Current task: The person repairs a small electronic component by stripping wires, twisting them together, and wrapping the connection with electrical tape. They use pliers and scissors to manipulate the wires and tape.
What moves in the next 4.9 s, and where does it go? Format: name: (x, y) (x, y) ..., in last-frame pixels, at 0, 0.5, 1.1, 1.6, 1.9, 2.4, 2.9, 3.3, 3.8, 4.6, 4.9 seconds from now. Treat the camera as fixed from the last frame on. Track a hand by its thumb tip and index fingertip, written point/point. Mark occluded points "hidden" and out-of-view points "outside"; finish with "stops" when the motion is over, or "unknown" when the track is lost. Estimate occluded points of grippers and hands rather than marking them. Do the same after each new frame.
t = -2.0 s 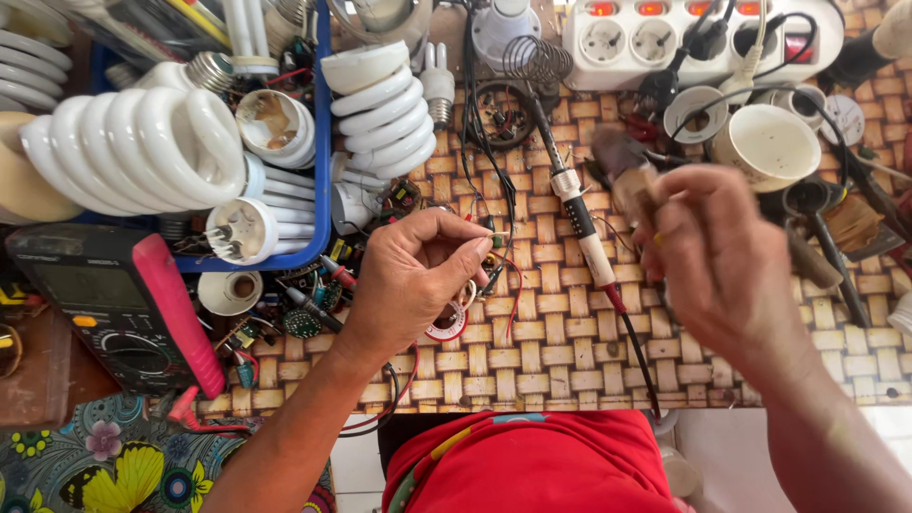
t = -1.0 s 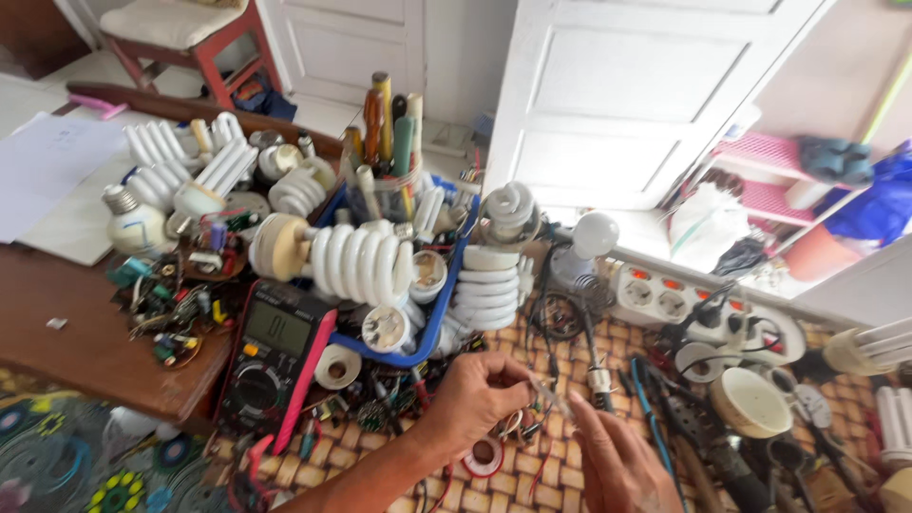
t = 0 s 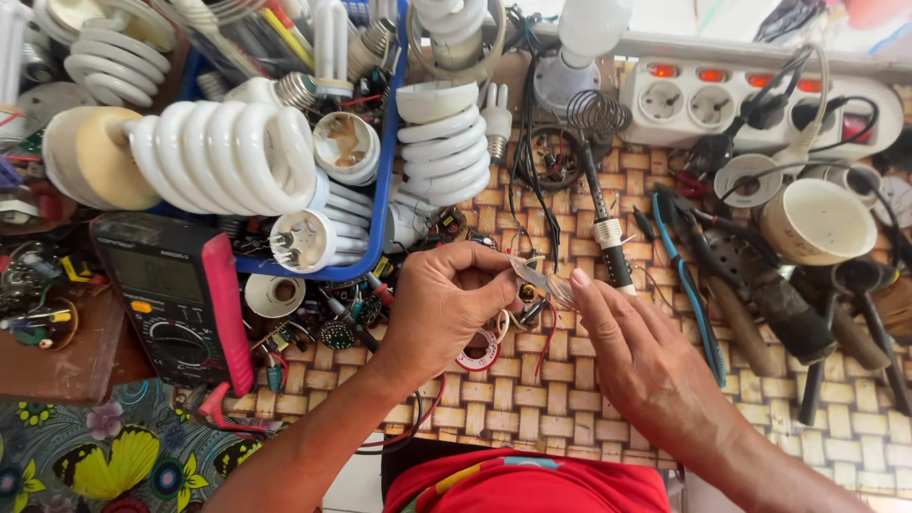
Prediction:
clear-handled utility knife: (556, 289) (559, 295) (555, 292) (554, 292) (559, 290) (557, 291) (562, 290) (564, 287) (642, 249) (724, 294) (724, 294)
small circuit board with wires: (524, 296) (531, 307) (530, 307) (535, 308) (534, 299) (535, 307) (545, 305) (538, 319) (539, 307) (546, 319) (548, 321)
left hand: (523, 276)/(520, 272) (530, 291)/(529, 287) (532, 287)/(524, 274) (531, 286)/(529, 288) (526, 273)/(531, 279) (531, 279)/(538, 290) (529, 267)/(533, 299) (520, 279)/(529, 291) (523, 278)/(530, 278) (552, 293)/(561, 294) (560, 294)/(563, 298)
right hand: (623, 330)/(580, 282) (597, 328)/(578, 284) (614, 327)/(575, 281) (595, 328)/(576, 282) (609, 329)/(579, 281) (601, 328)/(576, 282) (613, 333)/(581, 282) (592, 330)/(579, 278) (663, 307)/(661, 254) (582, 308)/(564, 285) (590, 298)/(574, 283)

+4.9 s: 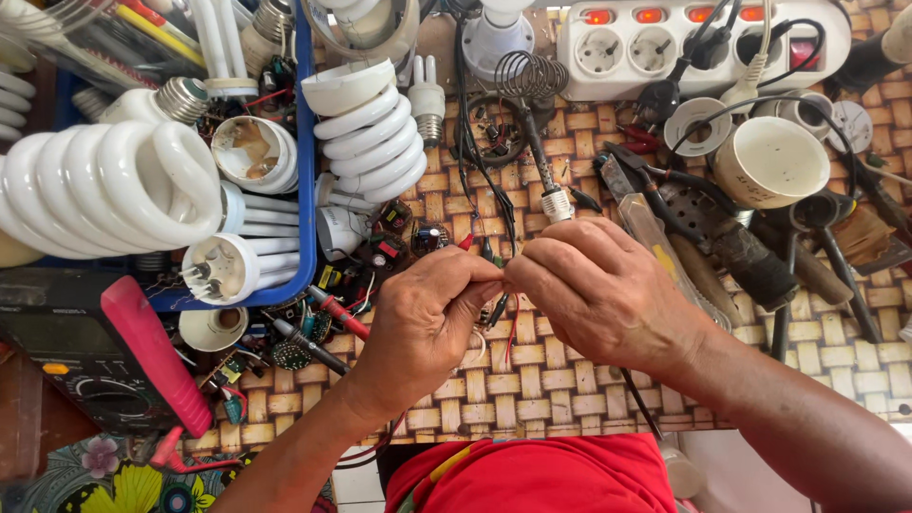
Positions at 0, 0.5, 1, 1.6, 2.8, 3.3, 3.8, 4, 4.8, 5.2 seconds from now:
clear-handled utility knife: (661, 254) (661, 254) (661, 254) (661, 254) (661, 254) (661, 254) (639, 217) (620, 225) (526, 267) (511, 267)
small circuit board with wires: (489, 311) (495, 308) (500, 309) (502, 311) (497, 321) (501, 308) (486, 292) (480, 292) (476, 296) (471, 296)
left hand: (498, 281)/(503, 284) (502, 296)/(507, 295) (518, 298)/(516, 292) (508, 303)/(516, 300) (516, 306)/(518, 302) (511, 300)/(510, 298) (484, 270)/(488, 265) (485, 268)/(485, 259) (471, 261)/(477, 254) (464, 262)/(469, 255)
right hand: (527, 281)/(512, 266) (522, 284)/(524, 281) (523, 276)/(569, 295) (540, 307)/(525, 287) (545, 273)/(566, 291) (528, 300)/(519, 292) (623, 239)/(657, 210) (642, 234)/(656, 242) (549, 298)/(527, 243) (553, 290)/(515, 244)

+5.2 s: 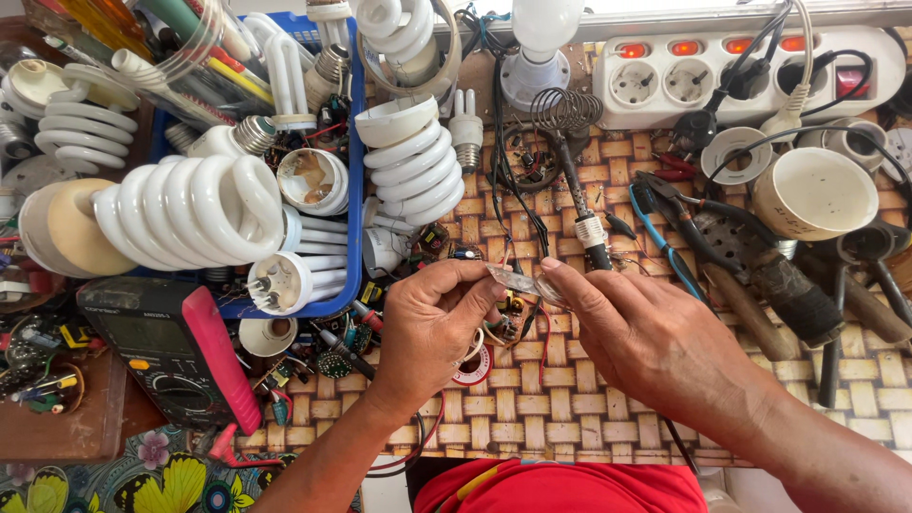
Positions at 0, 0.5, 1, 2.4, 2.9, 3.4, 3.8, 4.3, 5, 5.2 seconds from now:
clear-handled utility knife: (544, 291) (533, 294) (535, 294) (536, 294) (534, 294) (535, 297) (551, 307) (564, 340) (570, 362) (568, 365)
small circuit board with wires: (504, 316) (508, 320) (510, 321) (512, 320) (515, 321) (513, 323) (513, 328) (535, 319) (539, 336) (540, 338)
left hand: (499, 283)/(503, 277) (498, 288)/(496, 291) (503, 285)/(507, 280) (501, 285)/(509, 287) (509, 289)/(518, 294) (499, 282)/(509, 298) (512, 290)/(528, 289) (533, 328)/(554, 313) (546, 330)/(561, 324) (547, 330)/(560, 326)
right hand: (585, 314)/(549, 268) (581, 326)/(543, 271) (580, 318)/(542, 271) (575, 320)/(543, 273) (572, 319)/(542, 269) (573, 323)/(543, 270) (568, 317)/(545, 273) (592, 321)/(560, 302) (596, 338)/(566, 316) (591, 341)/(564, 315)

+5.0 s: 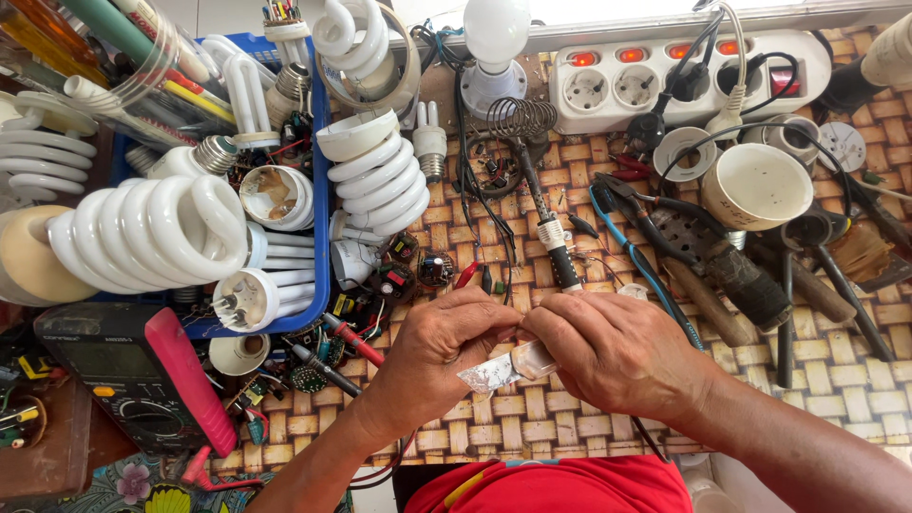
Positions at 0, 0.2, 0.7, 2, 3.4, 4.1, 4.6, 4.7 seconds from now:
clear-handled utility knife: (533, 359) (532, 362) (540, 368) (557, 347) (526, 298) (519, 302) stops
small circuit board with wires: (504, 336) (505, 337) (508, 345) (498, 344) (486, 322) (477, 330) stops
left hand: (510, 330)/(524, 323) (511, 330)/(523, 325) (514, 337)/(528, 326) (519, 320)/(526, 327) (477, 297)/(485, 284) (479, 306)/(479, 296) (480, 307)/(470, 306) (483, 307)/(476, 305)
right hand: (559, 335)/(530, 315) (555, 338)/(529, 314) (557, 338)/(538, 319) (528, 314)/(527, 317) (540, 314)/(524, 280) (543, 313)/(522, 276) (541, 313)/(514, 276) (539, 313)/(513, 276)

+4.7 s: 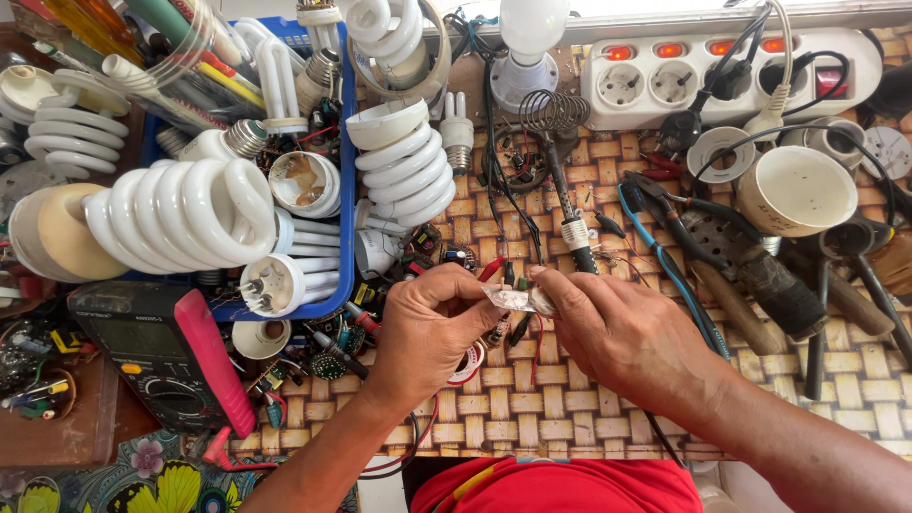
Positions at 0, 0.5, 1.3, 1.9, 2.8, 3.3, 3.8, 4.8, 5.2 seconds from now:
clear-handled utility knife: (539, 301) (560, 348) (562, 333) (580, 311) (606, 290) (557, 300) (539, 301) (598, 240) (604, 234)
small circuit board with wires: (499, 328) (519, 325) (519, 355) (528, 332) (530, 335) (507, 328) (500, 332) (516, 323) (527, 318)
left hand: (507, 303)/(500, 301) (539, 312)/(537, 302) (524, 335)/(537, 334) (544, 325)/(542, 319) (545, 326)/(541, 310) (516, 301)/(516, 289) (508, 295)/(509, 286) (504, 291)/(505, 284) (527, 290)/(528, 280)
right hand: (564, 311)/(539, 274) (567, 317)/(536, 296) (561, 337)/(552, 313) (562, 312)/(538, 297) (562, 300)/(556, 304) (561, 317)/(543, 264) (543, 335)/(529, 257) (600, 270)/(639, 213) (600, 261)/(643, 211)

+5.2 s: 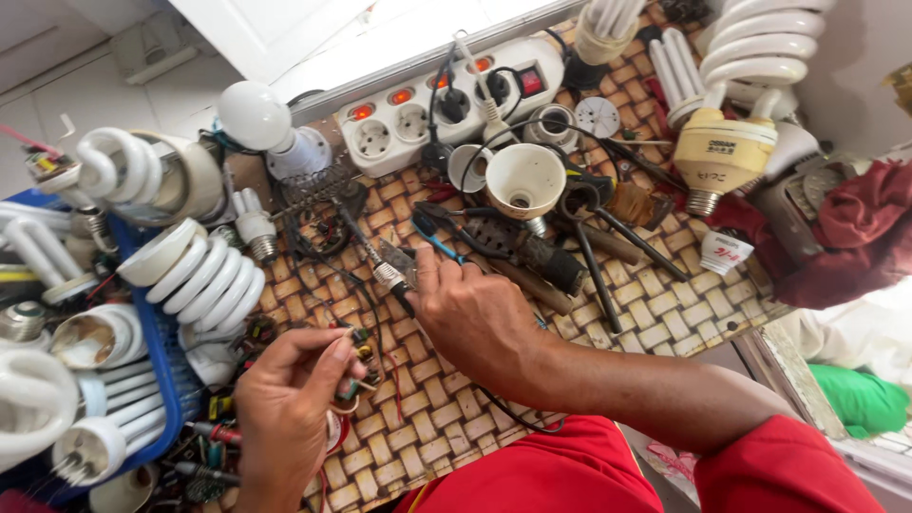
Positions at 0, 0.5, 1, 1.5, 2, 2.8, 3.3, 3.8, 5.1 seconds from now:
clear-handled utility knife: (406, 268) (464, 309) stops
small circuit board with wires: (356, 370) (351, 382) (327, 368) (320, 369) (242, 389) (360, 359) (388, 332) (397, 335) (354, 346)
black pliers: (459, 222) (459, 222) (466, 203) (494, 174) (460, 195) (444, 225) stops
cream cup-shaped lamp base: (524, 182) (524, 182) (524, 182) (524, 182) (524, 182) (524, 182) (511, 171) (510, 193) (624, 110)
black and yellow scissors: (598, 192) (598, 192) (598, 192) (598, 192) (598, 192) (598, 192) (598, 192) hidden (516, 176)
left hand: (348, 346)/(347, 337) (355, 336)/(355, 331) (321, 348)/(320, 344) (306, 341)/(302, 332) (216, 331)/(213, 327) (377, 288)/(375, 282) (399, 279)/(395, 274) (411, 276)/(411, 272) (347, 311)/(344, 302)
right hand: (407, 293)/(423, 240) (492, 235)/(487, 243) (472, 216)/(492, 217) (490, 186)/(493, 166) (470, 210)/(465, 196) (428, 241)/(429, 226) (466, 211)/(470, 196) (485, 232)/(507, 180) (559, 173)/(562, 152)

